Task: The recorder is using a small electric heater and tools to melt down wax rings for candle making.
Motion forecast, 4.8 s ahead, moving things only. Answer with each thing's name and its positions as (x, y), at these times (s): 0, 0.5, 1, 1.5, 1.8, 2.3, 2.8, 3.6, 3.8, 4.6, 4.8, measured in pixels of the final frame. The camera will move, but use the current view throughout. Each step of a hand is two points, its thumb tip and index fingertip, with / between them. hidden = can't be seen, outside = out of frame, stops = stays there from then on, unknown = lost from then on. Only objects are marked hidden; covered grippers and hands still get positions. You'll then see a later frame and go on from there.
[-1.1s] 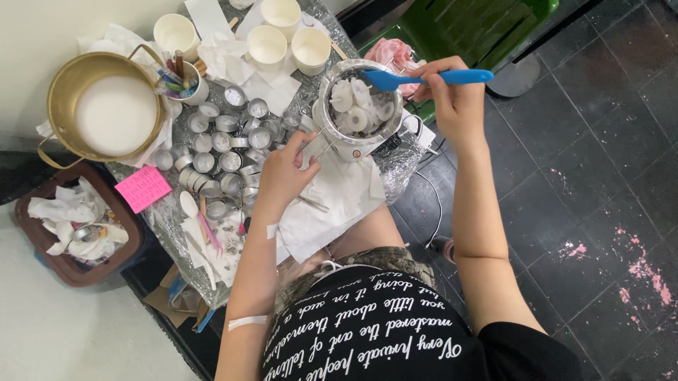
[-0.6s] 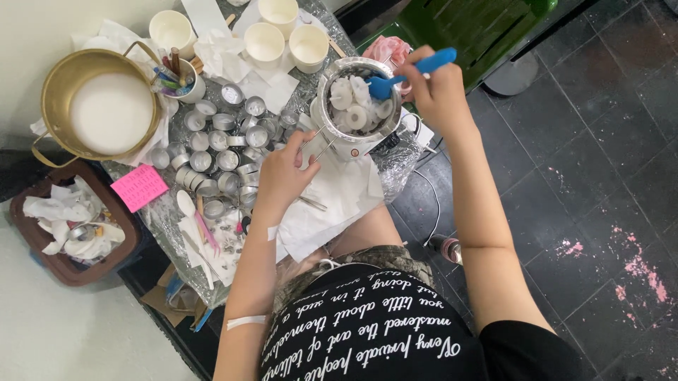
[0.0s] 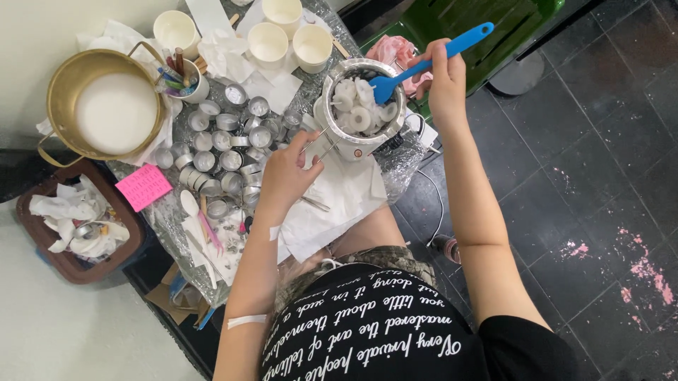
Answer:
blue silicone spatula: (428, 62) (435, 63) (455, 83) (445, 105) (440, 109) (421, 140) (237, 218) (148, 250) (156, 244) (160, 244) (161, 246)
thin metal stirring tool: hidden hidden hidden hidden hidden hidden hidden hidden hidden (171, 253) (185, 247)
left hand: (318, 161)/(316, 135) (320, 162)/(316, 135) (336, 171)/(320, 148) (348, 181)/(333, 156) (345, 188)/(332, 159) (328, 203)/(306, 179) (277, 283)/(261, 278) (190, 276)/(180, 275) (192, 272)/(173, 264) (200, 272)/(170, 262) (190, 269)/(167, 263)
right hand: (441, 43)/(429, 55) (459, 46)/(444, 57) (466, 78)/(457, 79) (494, 106)/(474, 109) (485, 111)/(471, 112) (449, 155)/(448, 155) (256, 250)/(257, 248) (236, 240)/(227, 236) (208, 279)/(199, 270) (199, 262)/(186, 248) (218, 256)/(208, 246)

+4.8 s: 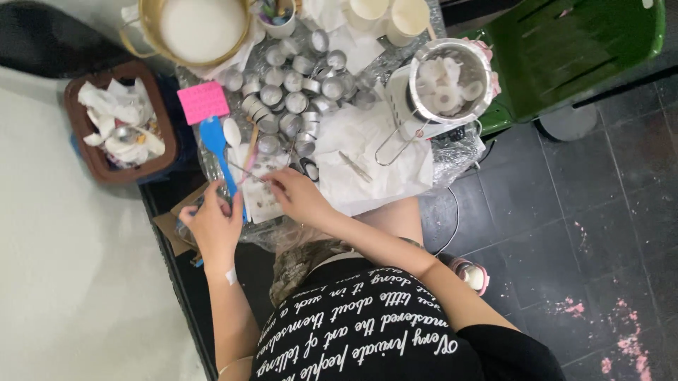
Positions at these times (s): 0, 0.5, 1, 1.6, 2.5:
blue silicone spatula: (224, 166) (243, 157) stops
thin metal stirring tool: (248, 174) (501, 118) (496, 48) (487, 60) (489, 73)
left hand: (240, 196)/(223, 184) (406, 160)/(393, 129) (405, 101)/(391, 79) (405, 92)/(382, 74) (404, 94)/(378, 81)
right hand: (274, 192)/(267, 180) (512, 124)/(506, 116) (513, 49)/(517, 42) (505, 58)/(505, 52) (510, 75)/(507, 68)

